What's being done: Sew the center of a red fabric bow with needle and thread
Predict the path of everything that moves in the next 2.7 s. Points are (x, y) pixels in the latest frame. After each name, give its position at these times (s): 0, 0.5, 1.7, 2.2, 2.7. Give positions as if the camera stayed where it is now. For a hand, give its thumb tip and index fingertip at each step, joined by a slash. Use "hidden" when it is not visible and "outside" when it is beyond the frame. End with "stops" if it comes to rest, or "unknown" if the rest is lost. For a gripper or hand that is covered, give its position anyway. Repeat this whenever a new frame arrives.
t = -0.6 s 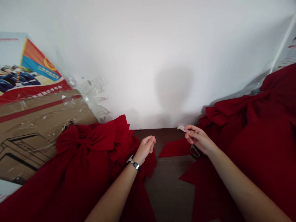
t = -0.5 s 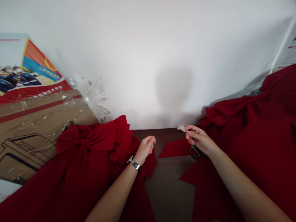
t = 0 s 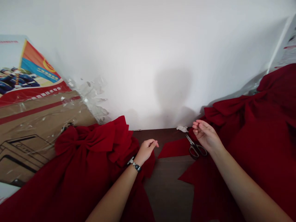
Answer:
red fabric bow: (80, 155) (80, 155) (79, 166) (74, 173) (66, 183)
sewing needle with thread: (198, 123) (217, 118) (199, 124) (199, 123) (186, 131)
left hand: (157, 141)/(158, 148) (158, 143)/(158, 150) (108, 147)/(102, 136) unknown
right hand: (199, 125)/(197, 121) (214, 119)/(212, 118) (201, 125)/(198, 123) (201, 125)/(197, 123) (188, 132)/(184, 131)

